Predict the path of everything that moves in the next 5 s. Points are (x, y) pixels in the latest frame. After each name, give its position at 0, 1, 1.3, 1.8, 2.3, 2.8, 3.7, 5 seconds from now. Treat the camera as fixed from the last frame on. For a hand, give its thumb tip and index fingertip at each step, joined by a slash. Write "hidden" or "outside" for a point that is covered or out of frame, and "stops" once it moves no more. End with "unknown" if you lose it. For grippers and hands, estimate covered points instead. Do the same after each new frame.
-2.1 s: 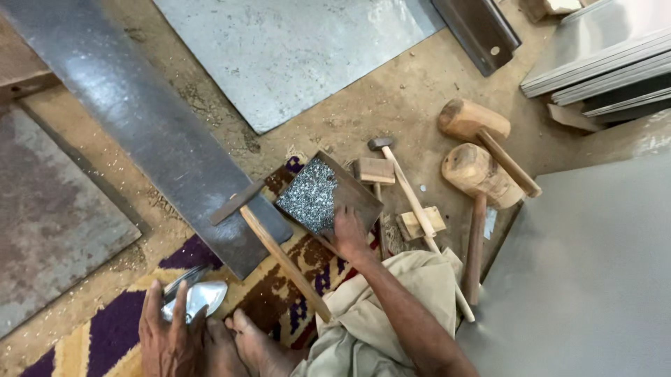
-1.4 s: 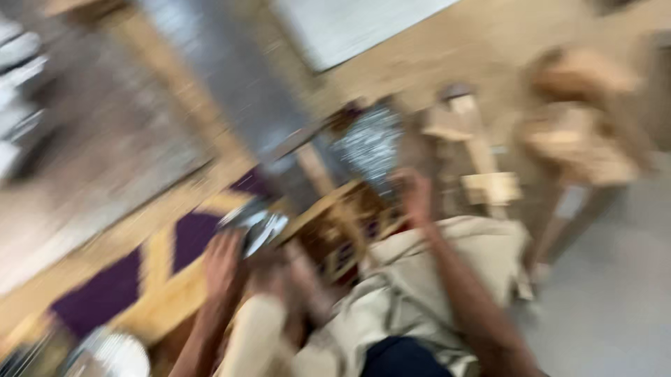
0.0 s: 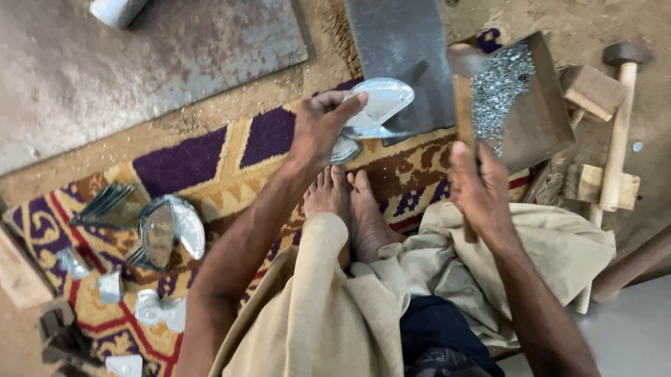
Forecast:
wooden-handled cross-peen hammer: (464, 120) (466, 142) (466, 131) (518, 169) (445, 125) (450, 125) (450, 125) (473, 155)
embossed shiny metal corner piece: (375, 108) (377, 108) (380, 105) (373, 102) (362, 85) (320, 88) (341, 89) (376, 93)
left hand: (361, 98)/(359, 105) (364, 98)/(361, 104) (365, 99)/(364, 100) (361, 93)/(357, 98) (338, 102)/(331, 92) (321, 84)/(313, 70) (336, 85)/(334, 79) (376, 84)/(371, 76)
right hand: (458, 150)/(455, 165) (468, 166)/(462, 171) (466, 157)/(469, 157) (480, 186)/(469, 178) (462, 137)/(439, 164) (492, 117)/(497, 113) (397, 102)/(411, 55) (464, 176)/(465, 157)

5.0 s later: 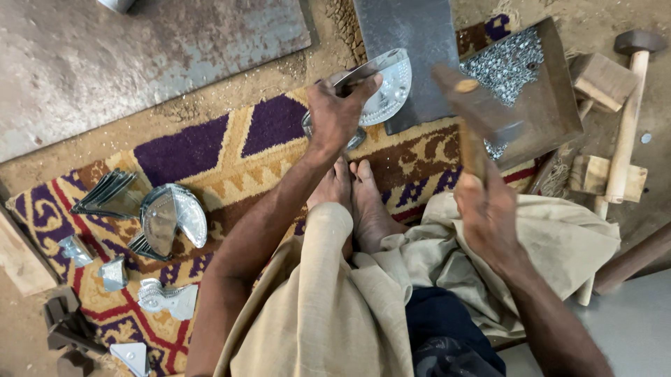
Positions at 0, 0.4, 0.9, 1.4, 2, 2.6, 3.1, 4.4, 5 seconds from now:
wooden-handled cross-peen hammer: (473, 152) (468, 134) (448, 137) (453, 123) (453, 123) (453, 123) (475, 128) (455, 136) (457, 111)
embossed shiny metal corner piece: (377, 87) (379, 86) (379, 79) (346, 75) (360, 102) (357, 116) (385, 107) (388, 102) (230, 28)
left hand: (377, 79)/(373, 69) (376, 80)/(371, 77) (376, 71)/(371, 77) (325, 70)/(330, 70) (345, 82)/(343, 87) (343, 96)/(342, 101) (371, 89)/(369, 99) (370, 89)/(368, 96) (197, 1)/(193, 7)
right hand: (464, 173)/(465, 153) (448, 167)/(456, 182) (452, 163)/(457, 178) (487, 103)/(477, 113) (508, 112)/(523, 98) (411, 121)/(458, 69) (466, 155)/(466, 169) (460, 166)/(460, 175) (491, 109)/(467, 123)

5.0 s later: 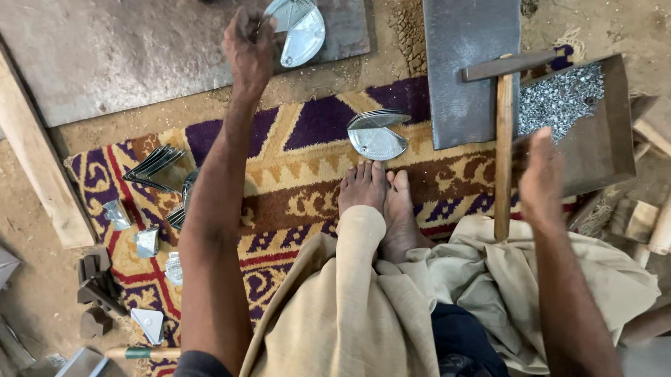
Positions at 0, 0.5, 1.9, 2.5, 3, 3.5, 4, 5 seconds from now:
wooden-handled cross-peen hammer: (504, 134) (504, 134) (504, 134) (520, 133) (524, 162) (535, 158) (503, 157) (500, 150)
embossed shiny metal corner piece: (377, 135) (377, 135) (371, 110) (436, 115) (437, 113) (438, 112) (438, 111) (396, 83)
left hand: outside/(265, 4) (381, 162)/(386, 121) (349, 106)/(345, 94) (425, 102)/(420, 112) (425, 103)/(421, 111) (428, 101)/(423, 108) (429, 97)/(425, 98) (380, 85)/(369, 68)
right hand: (541, 137)/(512, 147) (544, 155)/(551, 157) (469, 102)/(512, 58) (509, 164)/(511, 175) (525, 197)/(506, 214) (513, 181)/(524, 187) (499, 184)/(506, 185) (538, 155)/(533, 150)

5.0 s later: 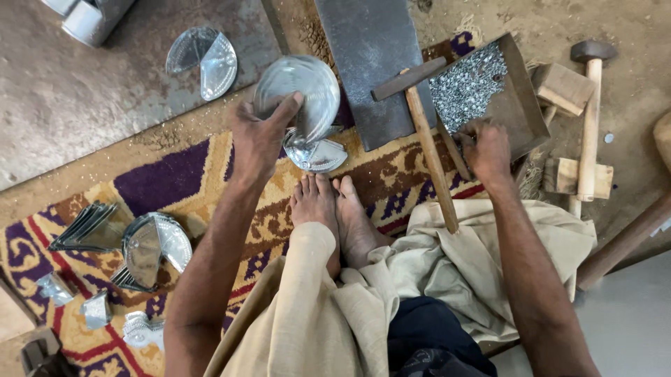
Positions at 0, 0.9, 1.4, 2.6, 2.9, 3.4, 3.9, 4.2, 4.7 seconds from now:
wooden-handled cross-peen hammer: (427, 139) (427, 139) (432, 131) (436, 147) (491, 149) (421, 141) (433, 134) stops
embossed shiny metal corner piece: (298, 98) (317, 97) (340, 105) (350, 99) (348, 98) (334, 94) (335, 120) (339, 125) (339, 129)
left hand: (296, 100)/(283, 85) (315, 100)/(306, 84) (336, 102)/(334, 92) (348, 92)/(341, 85) (347, 91)/(343, 82) (329, 95)/(321, 84) (313, 106)/(314, 112) (321, 109)/(323, 114) (324, 111)/(322, 114)
right hand: (464, 135)/(459, 131) (382, 116)/(408, 74) (422, 159)/(433, 162) (421, 177)/(427, 186) (460, 183)/(447, 182) (429, 150)/(417, 178) (460, 122)/(461, 119) (464, 129)/(466, 127) (477, 123)/(505, 103)

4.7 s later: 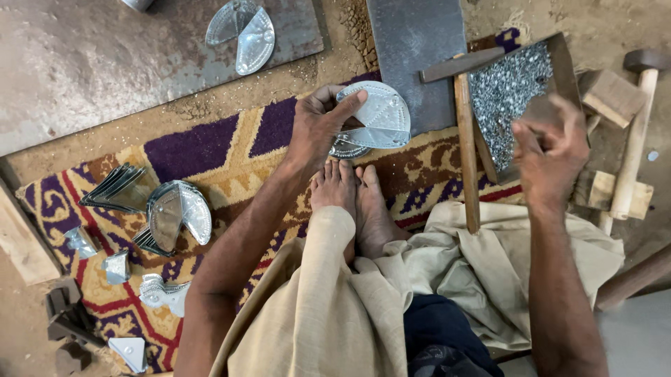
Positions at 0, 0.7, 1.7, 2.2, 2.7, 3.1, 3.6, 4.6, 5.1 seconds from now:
wooden-handled cross-peen hammer: (465, 130) (465, 130) (473, 143) (480, 135) (458, 144) (453, 128) stops
embossed shiny metal corner piece: (372, 115) (386, 120) (396, 113) (395, 110) (395, 109) (332, 73) (241, 35) stops
embossed shiny metal corner piece: (348, 147) (348, 147) (348, 147) (348, 147) (348, 147) (348, 147) (348, 147) (348, 147) (337, 120)
left hand: (359, 95)/(357, 99) (372, 101)/(369, 107) (380, 99)/(377, 104) (378, 101)/(376, 106) (380, 92)/(378, 97) (309, 61)/(306, 66) (246, 29)/outside (333, 130)/(336, 120) (328, 117)/(323, 101)
right hand: (517, 125)/(551, 106) (452, 140)/(494, 117) (476, 176)/(470, 192) (459, 166)/(471, 171) (467, 180)/(467, 183) (447, 148)/(443, 168) (497, 145)/(502, 148) (502, 135)/(537, 108) (420, 125)/(469, 78)

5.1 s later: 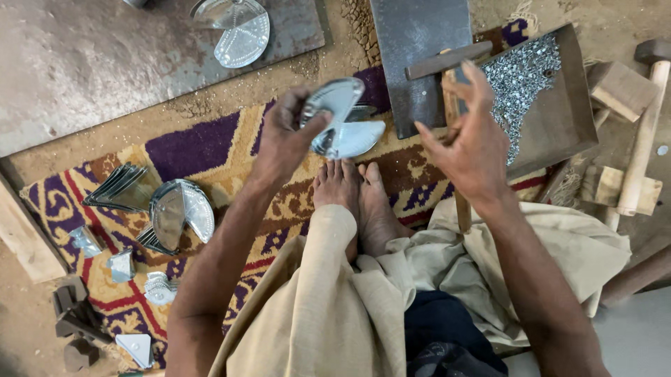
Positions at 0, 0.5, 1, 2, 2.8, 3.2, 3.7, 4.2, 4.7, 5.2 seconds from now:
wooden-handled cross-peen hammer: (455, 126) (487, 126) (480, 145) (488, 151) (522, 161) (461, 132) (469, 130) stops
embossed shiny metal corner piece: (338, 116) (393, 105) (394, 102) (394, 102) (385, 97) (383, 85) (334, 95) (348, 77) (342, 75) (352, 79)
left hand: (328, 113)/(323, 96) (377, 94)/(376, 108) (380, 92)/(377, 104) (383, 92)/(377, 103) (375, 91)/(368, 101) (366, 90)/(362, 89) (325, 76)/(331, 74) (331, 85)/(329, 57) (338, 80)/(334, 75) (338, 76)/(339, 64)
right hand: (423, 119)/(473, 70) (475, 153)/(471, 171) (484, 170)/(470, 190) (482, 174)/(474, 162) (489, 165)/(487, 179) (461, 149)/(451, 178) (498, 116)/(498, 112) (515, 130)/(510, 110) (523, 112)/(525, 111) (420, 96)/(448, 50)

